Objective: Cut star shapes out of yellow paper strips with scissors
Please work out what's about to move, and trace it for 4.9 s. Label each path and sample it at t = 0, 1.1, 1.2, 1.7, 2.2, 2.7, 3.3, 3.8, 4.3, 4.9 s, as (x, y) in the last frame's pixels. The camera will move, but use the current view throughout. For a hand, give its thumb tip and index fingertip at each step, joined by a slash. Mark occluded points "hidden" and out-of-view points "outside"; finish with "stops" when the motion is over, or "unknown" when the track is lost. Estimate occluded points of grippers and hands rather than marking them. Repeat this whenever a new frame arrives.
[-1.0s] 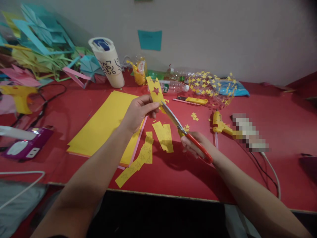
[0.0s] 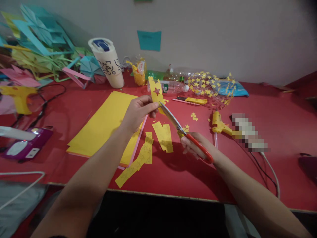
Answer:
yellow paper strip with star cutouts: (157, 93) (156, 95) (155, 96) (157, 102) (157, 101) (157, 101) (158, 92) (165, 90) (169, 96) (168, 98)
left hand: (159, 104)/(156, 109) (157, 105)/(155, 110) (158, 105)/(156, 110) (163, 108)/(163, 114) (162, 108)/(162, 116) (162, 108)/(161, 115) (159, 102)/(158, 108) (157, 101)/(156, 104) (159, 104)/(157, 107) (158, 104)/(157, 107)

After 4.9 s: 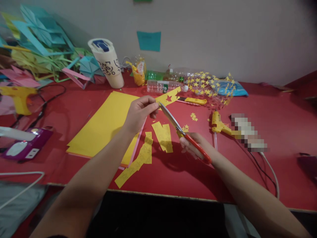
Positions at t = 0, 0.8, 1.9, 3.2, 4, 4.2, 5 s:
yellow paper strip with star cutouts: (167, 99) (167, 98) (163, 95) (163, 97) (169, 101) (161, 99) (160, 98)

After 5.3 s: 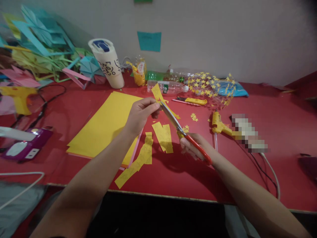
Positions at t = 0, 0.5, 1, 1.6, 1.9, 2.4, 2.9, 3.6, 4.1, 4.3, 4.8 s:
red-handled scissors: (184, 134) (185, 134) (185, 134) (184, 134) (184, 134) (184, 134) (185, 134) (184, 135) (195, 122) (191, 124) (190, 124)
yellow paper strip with star cutouts: (160, 99) (159, 98) (158, 98) (162, 102) (169, 103) (169, 103) (172, 103) (173, 108) (164, 138) (164, 138) (168, 133)
small yellow paper star: hidden hidden hidden hidden hidden hidden hidden (162, 105) (175, 124) hidden hidden
left hand: (158, 105)/(159, 109) (158, 105)/(158, 110) (158, 106)/(157, 111) (158, 106)/(156, 109) (161, 108)/(159, 111) (162, 108)/(160, 112) (162, 109)/(159, 112) (162, 108)/(161, 111) (176, 125)/(172, 129) (179, 136)/(178, 138) (172, 119)/(171, 123)
right hand: (174, 141)/(185, 148) (173, 141)/(186, 147) (173, 141)/(186, 147) (173, 141)/(184, 147) (176, 139)/(184, 148) (177, 138)/(185, 148) (177, 138)/(187, 149) (172, 139)/(185, 147) (180, 130)/(185, 133) (179, 133)/(184, 136) (183, 129)/(192, 133)

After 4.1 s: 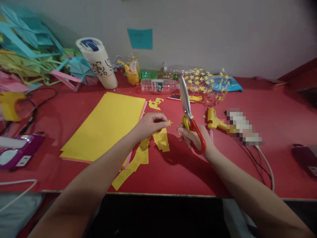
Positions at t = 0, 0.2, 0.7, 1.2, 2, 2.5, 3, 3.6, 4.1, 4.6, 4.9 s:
red-handled scissors: (190, 119) (186, 122) (185, 121) (185, 122) (181, 128) (180, 131) stops
yellow paper strip with star cutouts: (159, 137) (159, 137) (163, 132) (170, 137) (152, 103) (151, 105) stops
left hand: (170, 124)/(167, 128) (175, 134)/(173, 136) (167, 118)/(166, 121) (171, 131)/(171, 128) (155, 107)/(148, 110) (152, 108)/(148, 111) (151, 107)/(148, 111) (151, 108)/(149, 110) stops
right hand: (175, 129)/(181, 131) (175, 132)/(179, 134) (179, 127)/(188, 131) (176, 132)/(180, 135) (173, 137)/(181, 141) (173, 140)/(179, 145) (173, 140)/(179, 146) (174, 139)/(178, 146) (174, 139)/(181, 146) (171, 140)/(181, 147) (171, 140)/(181, 146)

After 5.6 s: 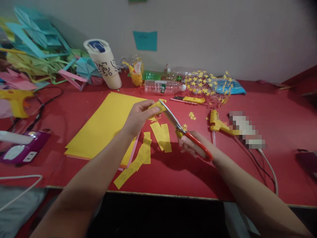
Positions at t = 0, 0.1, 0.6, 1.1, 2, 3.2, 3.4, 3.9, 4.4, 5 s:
yellow paper strip with star cutouts: (158, 108) (157, 108) (153, 110) (159, 108) (160, 108) (157, 93) (154, 97) (153, 100) (151, 102) (150, 103)
left hand: (159, 109)/(160, 112) (159, 109)/(159, 113) (156, 111)/(155, 114) (163, 108)/(161, 115) (162, 109)/(161, 115) (161, 102)/(160, 106) (159, 104)/(156, 109) (153, 105)/(152, 111) (152, 107)/(152, 111) (150, 109)/(151, 112)
right hand: (178, 137)/(183, 146) (178, 138)/(183, 146) (175, 140)/(184, 148) (177, 137)/(180, 146) (175, 135)/(182, 147) (172, 136)/(182, 143) (172, 138)/(181, 145) (172, 139)/(183, 145) (173, 140)/(183, 148) (173, 142)/(184, 147)

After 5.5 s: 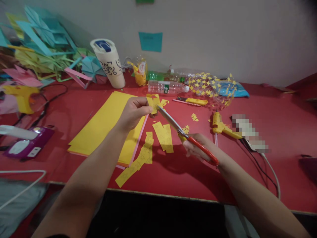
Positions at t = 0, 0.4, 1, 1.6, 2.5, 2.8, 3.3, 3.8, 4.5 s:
yellow paper strip with star cutouts: (154, 103) (153, 104) (154, 104) (161, 103) (161, 103) (161, 102) (160, 99) (161, 97) (163, 101)
left hand: (153, 110)/(153, 112) (152, 110)/(153, 113) (153, 108)/(153, 113) (163, 107)/(164, 111) (163, 108)/(163, 113) (162, 107)/(162, 112) (166, 107)/(164, 112) (156, 101)/(157, 105) (157, 104)/(157, 108)

